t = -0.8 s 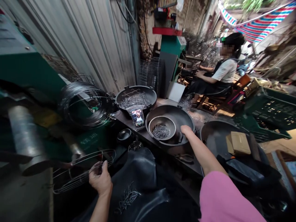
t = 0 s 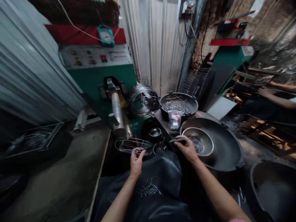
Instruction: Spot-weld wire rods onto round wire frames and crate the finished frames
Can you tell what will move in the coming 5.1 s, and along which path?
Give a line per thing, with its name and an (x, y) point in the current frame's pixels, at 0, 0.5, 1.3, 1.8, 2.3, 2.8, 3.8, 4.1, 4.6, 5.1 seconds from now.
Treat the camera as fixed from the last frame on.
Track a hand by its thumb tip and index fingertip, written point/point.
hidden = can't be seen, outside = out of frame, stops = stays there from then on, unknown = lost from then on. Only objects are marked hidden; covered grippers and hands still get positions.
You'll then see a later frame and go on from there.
round wire rack frame: (134, 147) (123, 153) (124, 147) (128, 147) (125, 149) (125, 147) (130, 146) (129, 148) (124, 149) (124, 150)
small flat dark metal tool: (179, 141) (137, 147) (133, 138) (146, 137) (138, 137) (133, 134) (145, 141) (143, 139) (135, 139) (135, 139)
left hand: (144, 151)/(140, 150) (134, 155)/(130, 154) (131, 148)/(128, 148) (130, 148)/(127, 148) (121, 151)/(118, 152) (119, 148)/(117, 150) (141, 151)/(133, 148) (140, 153)/(131, 151) (133, 152)/(124, 152) (133, 151)/(124, 152)
right hand: (177, 143)/(178, 139) (135, 148)/(135, 144) (130, 140)/(130, 137) (142, 138)/(144, 136) (135, 137)/(137, 135) (129, 137)/(130, 134) (144, 141)/(145, 139) (140, 142)/(141, 139) (134, 141)/(135, 138) (133, 142)/(133, 139)

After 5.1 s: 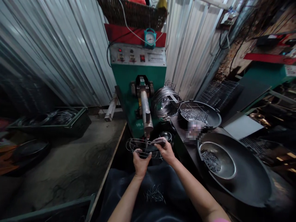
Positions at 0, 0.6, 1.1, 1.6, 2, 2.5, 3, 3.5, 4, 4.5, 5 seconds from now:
round wire rack frame: (144, 149) (146, 145) (146, 147) (144, 147) (143, 146) (147, 146) (145, 148) (144, 144) (146, 146) (150, 146) (152, 146)
small flat dark metal tool: (157, 141) (156, 137) (160, 139) (161, 138) (157, 137) (163, 136) (161, 141) (157, 137) (159, 135) (172, 139) (170, 140)
left hand: (150, 152)/(141, 151) (150, 148)/(142, 147) (150, 151)/(141, 150) (143, 150)/(136, 151) (143, 148)/(136, 149) (144, 147)/(137, 149) (139, 151)/(137, 152) (139, 149)/(138, 149) (140, 152)/(139, 152) (153, 148)/(146, 146) (154, 148)/(150, 149)
right hand: (155, 144)/(156, 141) (153, 139)/(154, 137) (160, 142)/(160, 139) (159, 142)/(160, 139) (154, 140)/(154, 138) (161, 137)/(162, 135) (158, 144)/(158, 141) (154, 139)/(154, 137) (159, 135)/(160, 134) (169, 141)/(170, 138) (166, 142)/(166, 140)

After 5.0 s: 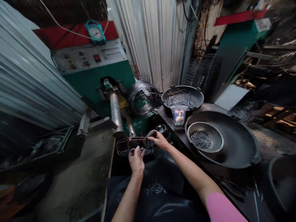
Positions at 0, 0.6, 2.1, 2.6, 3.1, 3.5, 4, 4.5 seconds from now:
round wire rack frame: (135, 146) (127, 149) (129, 147) (133, 146) (136, 146) (135, 154) (126, 161) (124, 161)
small flat dark metal tool: (151, 134) (137, 134) (134, 133) (155, 129) (157, 137) (150, 140) (145, 142) (144, 159)
left hand: (138, 147)/(135, 149) (127, 150)/(127, 151) (125, 148)/(126, 149) (142, 153)/(135, 150) (143, 146)/(139, 149) (130, 154)/(128, 156) (111, 165)/(113, 165) (120, 158)/(119, 160)
right hand: (147, 137)/(147, 136) (136, 136)/(137, 135) (131, 137)/(133, 135) (154, 133)/(153, 131) (153, 142)/(152, 141) (147, 147)/(145, 144) (140, 149)/(140, 147) (143, 161)/(140, 159)

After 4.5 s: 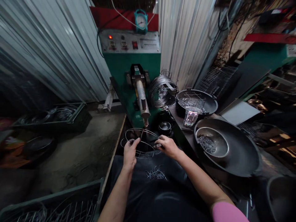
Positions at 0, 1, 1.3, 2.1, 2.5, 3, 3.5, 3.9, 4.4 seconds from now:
round wire rack frame: (141, 142) (139, 149) (145, 139) (145, 141) (145, 136) (144, 132) (146, 133) (148, 134) (150, 134)
small flat dark metal tool: (158, 145) (162, 157) (171, 134) (163, 136) (159, 130) (155, 126) (166, 121) (173, 136) (164, 136)
left hand: (140, 138)/(136, 140) (142, 150)/(138, 152) (142, 142)/(140, 144) (149, 145)/(142, 145) (149, 139)/(144, 139) (148, 134)/(142, 135) (148, 138)/(142, 136) (158, 137)/(153, 136) (155, 137)/(153, 134)
right hand: (157, 147)/(154, 144) (160, 155)/(157, 154) (171, 132)/(167, 130) (158, 139)/(157, 135) (155, 132)/(155, 130) (153, 126)/(152, 125) (164, 121)/(163, 121) (172, 137)/(172, 137) (160, 135)/(158, 134)

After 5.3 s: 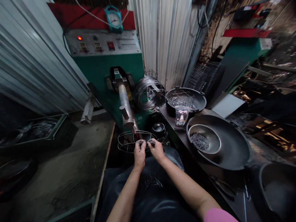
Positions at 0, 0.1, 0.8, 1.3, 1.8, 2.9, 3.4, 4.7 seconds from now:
round wire rack frame: (137, 142) (138, 141) (137, 142) (134, 146) (121, 154) (127, 173) (129, 169) (127, 163)
small flat dark metal tool: (151, 143) (152, 143) (152, 143) (148, 146) (141, 146) (148, 162) (143, 147) (140, 131)
left hand: (144, 142)/(144, 141) (144, 142)/(144, 140) (143, 142)/(143, 141) (138, 145)/(138, 145) (129, 148)/(129, 147) (142, 173)/(139, 162) (140, 161)/(136, 153) (137, 141)/(134, 139)
right hand: (148, 142)/(147, 144) (148, 142)/(147, 143) (147, 142)/(147, 145) (144, 146)/(143, 148) (142, 149)/(138, 146) (144, 162)/(145, 160) (143, 148)/(140, 149) (138, 134)/(136, 134)

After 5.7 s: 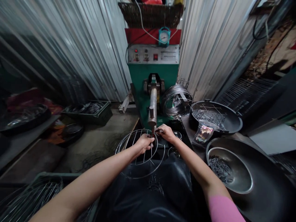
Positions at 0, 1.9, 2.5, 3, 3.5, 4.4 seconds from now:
round wire rack frame: (140, 154) (139, 154) (141, 151) (145, 142) (152, 141) (154, 142)
small flat dark metal tool: (159, 131) (179, 165) (181, 163) (162, 145) (161, 138) (162, 137)
left hand: (155, 139)/(153, 138) (157, 138)/(153, 139) (144, 155)/(141, 150) (147, 147)/(143, 142) (152, 143)/(149, 139) (152, 143)/(150, 139)
right hand: (156, 132)/(155, 132) (179, 165)/(178, 161) (179, 163)/(179, 159) (159, 147)/(159, 144) (160, 140)/(159, 141) (159, 139)/(159, 138)

